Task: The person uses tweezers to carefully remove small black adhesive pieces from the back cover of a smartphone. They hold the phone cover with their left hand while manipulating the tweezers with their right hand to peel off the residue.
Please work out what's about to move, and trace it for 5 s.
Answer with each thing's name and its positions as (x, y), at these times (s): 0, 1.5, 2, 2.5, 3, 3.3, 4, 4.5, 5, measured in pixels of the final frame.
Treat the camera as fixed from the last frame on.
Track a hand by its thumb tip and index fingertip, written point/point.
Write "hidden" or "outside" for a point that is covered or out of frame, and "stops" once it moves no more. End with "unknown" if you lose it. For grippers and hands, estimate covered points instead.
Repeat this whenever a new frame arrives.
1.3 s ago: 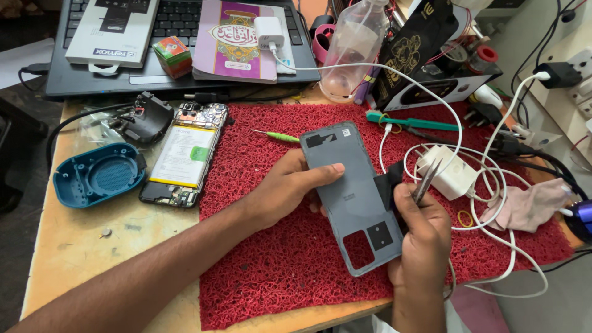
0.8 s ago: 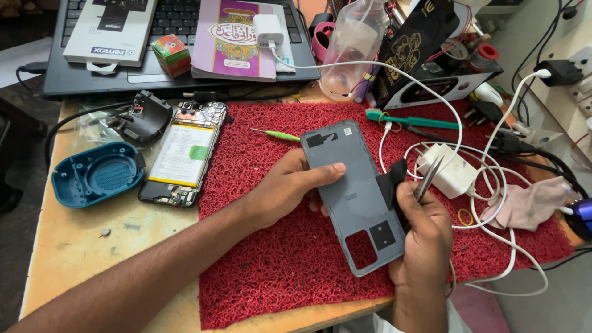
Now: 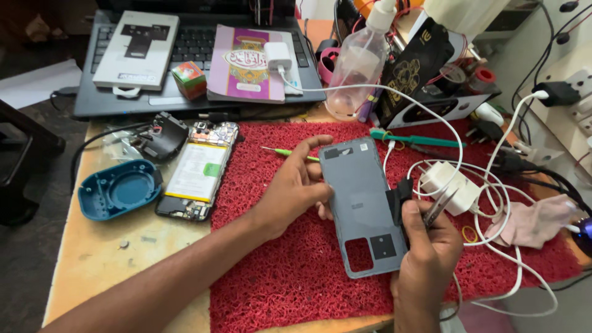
grey phone back cover: (362, 206) (336, 171) (329, 177) (332, 189) (342, 203) (349, 205) (355, 204) (331, 195) (296, 156)
metal tweezers: (438, 209) hidden hidden hidden (380, 221) (388, 221) (399, 217) (380, 214) (363, 221)
black adhesive sheet: (400, 200) hidden hidden hidden (349, 208) (354, 208) (360, 208) (343, 201) (308, 159)
left hand: (330, 194)/(331, 142) (311, 188)/(316, 151) (309, 192)/(316, 155) (311, 199)/(322, 159) (311, 195)/(327, 156) (321, 175)/(330, 164) (330, 186)/(341, 159) (331, 178)/(339, 180) (287, 142)/(309, 130)

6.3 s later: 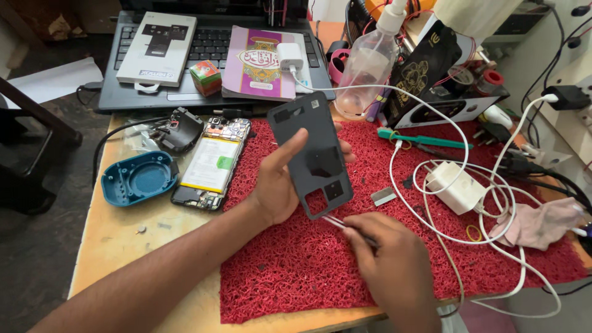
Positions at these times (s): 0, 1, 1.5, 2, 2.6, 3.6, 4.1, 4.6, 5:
grey phone back cover: (310, 154) (319, 161) (320, 161) (318, 161) (321, 161) (323, 163) (325, 162) (327, 163) (321, 159)
metal tweezers: (351, 231) (367, 220) (369, 218) (372, 219) (376, 218) (370, 220) (368, 220) (366, 219) (370, 215)
left hand: (298, 130)/(334, 128) (329, 168)/(338, 152) (331, 168)/(339, 154) (329, 166)/(339, 155) (330, 164)/(337, 146) (333, 169)/(342, 156) (335, 169)/(341, 150) (338, 171)/(351, 161) (334, 165)/(345, 154)
right hand: (347, 232)/(348, 219) (369, 224)/(364, 215) (372, 221)/(367, 212) (375, 221)/(370, 214) (377, 222)/(371, 213) (377, 224)/(366, 218) (374, 223)/(366, 218) (376, 223)/(365, 219) (375, 218)/(363, 208)

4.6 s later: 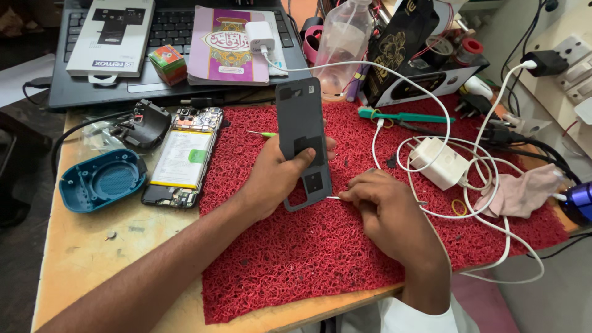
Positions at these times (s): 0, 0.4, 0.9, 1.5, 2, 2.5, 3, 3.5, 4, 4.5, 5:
grey phone back cover: (303, 143) (297, 139) (292, 138) (281, 137) (280, 138) (283, 134) (285, 121) stops
metal tweezers: (346, 199) (349, 194) (351, 187) (339, 193) (338, 191) (340, 187) (351, 185) (355, 182) (350, 177) (349, 179) (349, 181)
black adhesive sheet: (309, 149) (303, 144) (301, 143) (291, 145) (290, 143) (293, 139) (295, 124) stops
left hand: (315, 151)/(328, 140) (310, 145)/(321, 133) (305, 143)/(318, 131) (295, 128)/(304, 127) (287, 120)/(301, 124) (294, 125)/(311, 119) (301, 141)/(311, 120) (304, 139)/(315, 132) (307, 141)/(317, 134) (304, 140)/(315, 135) (307, 143)/(318, 140)
right hand: (357, 201)/(345, 199) (355, 196)/(343, 188) (353, 188)/(345, 174) (337, 198)/(330, 184) (336, 198)/(331, 183) (342, 193)/(333, 179) (345, 188)/(341, 172) (348, 185)/(346, 166) (350, 182)/(346, 173) (347, 185)/(342, 173) (350, 189)/(339, 175)

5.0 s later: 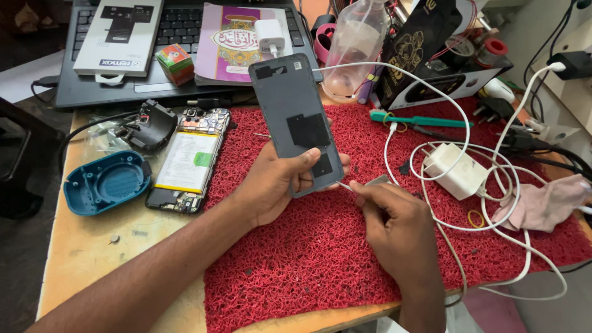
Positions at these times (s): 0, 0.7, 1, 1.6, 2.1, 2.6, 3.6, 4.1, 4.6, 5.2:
left hand: (316, 151)/(327, 147) (317, 148)/(327, 124) (317, 146)/(327, 122) (318, 150)/(329, 127) (319, 153)/(331, 127) (319, 151)/(330, 128) (319, 153)/(331, 136) (318, 149)/(330, 130) (320, 148)/(330, 127) (318, 147)/(330, 133)
right hand: (360, 200)/(350, 185) (362, 195)/(362, 178) (360, 196)/(358, 181) (359, 194)/(358, 179) (358, 197)/(357, 183) (355, 201)/(352, 186) (357, 195)/(352, 182) (352, 197)/(353, 182) (354, 194)/(360, 182) (360, 189)/(359, 174)

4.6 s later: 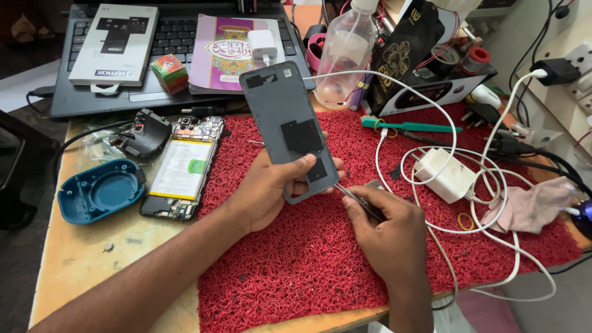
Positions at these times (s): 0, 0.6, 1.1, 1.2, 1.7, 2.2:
left hand: (312, 156)/(322, 136) (310, 155)/(322, 141) (310, 152)/(318, 147) (309, 152)/(319, 146) (314, 158)/(323, 152) (315, 158)/(323, 155)

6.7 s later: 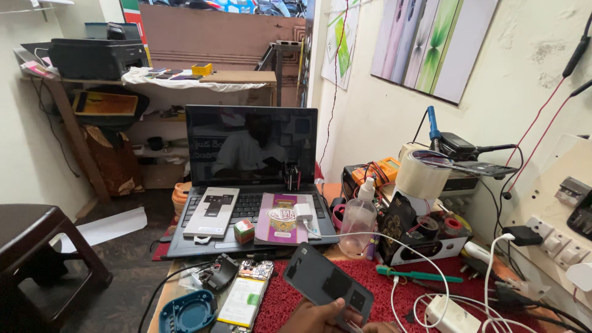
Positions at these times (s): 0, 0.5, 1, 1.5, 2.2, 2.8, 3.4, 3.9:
grey phone back cover: (328, 283) (329, 284) (329, 283) (327, 285) (299, 280) (323, 282) stops
metal tweezers: (356, 327) (359, 332) (359, 325) (362, 325) outside (387, 331) outside outside
black adhesive sheet: (337, 284) (338, 282) (336, 282) (335, 281) (306, 274) (334, 278) stops
left hand: (341, 300)/(349, 299) (341, 298)/(349, 299) (343, 303)/(352, 306) (343, 307)/(349, 300) (325, 294)/(331, 284) (350, 310)/(355, 302) (347, 308)/(354, 300) (345, 308)/(352, 299)
right hand: outside/(358, 327) outside/(362, 331) (356, 331)/(356, 322) (358, 327)/(360, 318) outside/(364, 328) (380, 332)/(379, 320) outside/(377, 327) outside/(375, 328)

